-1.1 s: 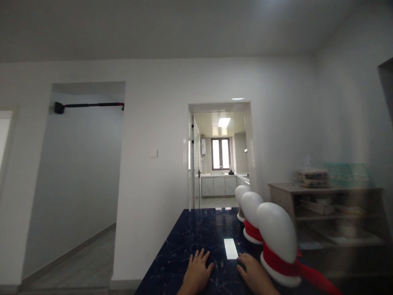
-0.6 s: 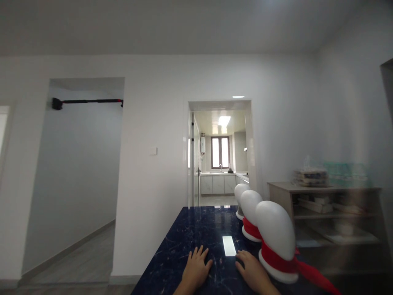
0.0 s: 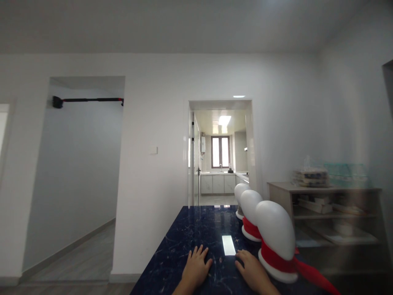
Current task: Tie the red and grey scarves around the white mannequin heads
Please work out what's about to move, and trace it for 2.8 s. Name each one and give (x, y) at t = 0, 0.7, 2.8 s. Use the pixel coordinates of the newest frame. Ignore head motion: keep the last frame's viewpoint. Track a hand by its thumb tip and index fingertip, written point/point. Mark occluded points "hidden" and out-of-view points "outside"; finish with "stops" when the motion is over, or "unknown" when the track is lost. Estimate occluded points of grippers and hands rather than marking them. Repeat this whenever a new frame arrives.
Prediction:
white mannequin head: (276, 235) (276, 235) (216, 221)
deep red scarf: (287, 264) (287, 264) (224, 242)
right hand: (237, 262)/(234, 255) (237, 262)/(235, 256) (224, 235)/(222, 228)

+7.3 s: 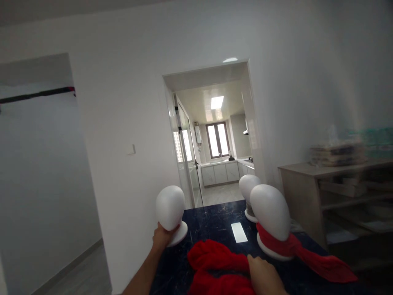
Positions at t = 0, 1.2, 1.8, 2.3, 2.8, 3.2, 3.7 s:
deep red scarf: (218, 266) (216, 272) (226, 279) (212, 285) (201, 289) (195, 293) (195, 293)
left hand: (177, 224)/(162, 223) (174, 238)/(165, 236) (238, 262)/(233, 247) unknown
right hand: (255, 267)/(249, 266) (253, 264)/(243, 245) (229, 224)/(228, 217) (242, 275)/(236, 269) (245, 277)/(234, 270) (302, 229)/(303, 222) (297, 251)/(292, 244)

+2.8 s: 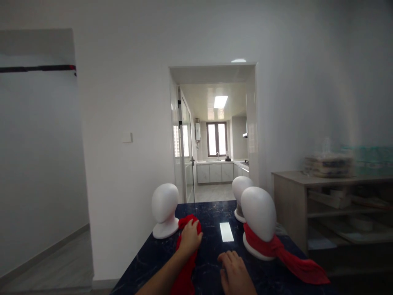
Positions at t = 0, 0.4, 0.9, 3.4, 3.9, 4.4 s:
white mannequin head: (259, 218) (259, 218) (259, 218) hidden hidden (252, 229)
deep red scarf: (184, 285) (177, 290) stops
coral red scarf: (279, 250) (279, 250) (274, 248) (215, 248) (189, 233) (191, 237)
right hand: (226, 271)/(217, 264) (286, 232)/(287, 225) (278, 251)/(275, 245) unknown

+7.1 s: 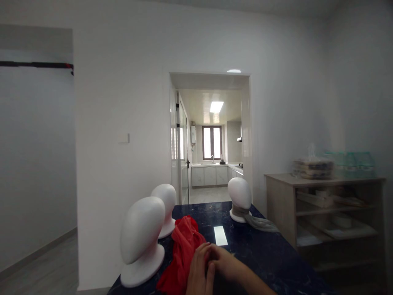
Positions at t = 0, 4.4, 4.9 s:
grey scarf: (254, 220) outside outside
left hand: (211, 260)/(211, 247) outside/(214, 285) (211, 261)/(210, 253)
right hand: (214, 261)/(211, 255) (267, 257)/(263, 256) unknown

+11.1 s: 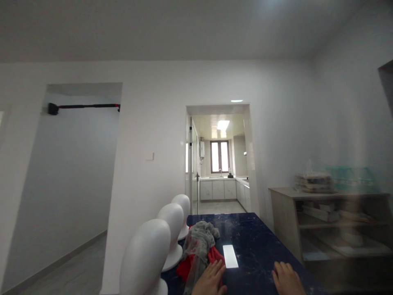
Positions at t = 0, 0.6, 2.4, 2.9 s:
left hand: (225, 292)/(227, 267) (222, 283)/(222, 265) unknown

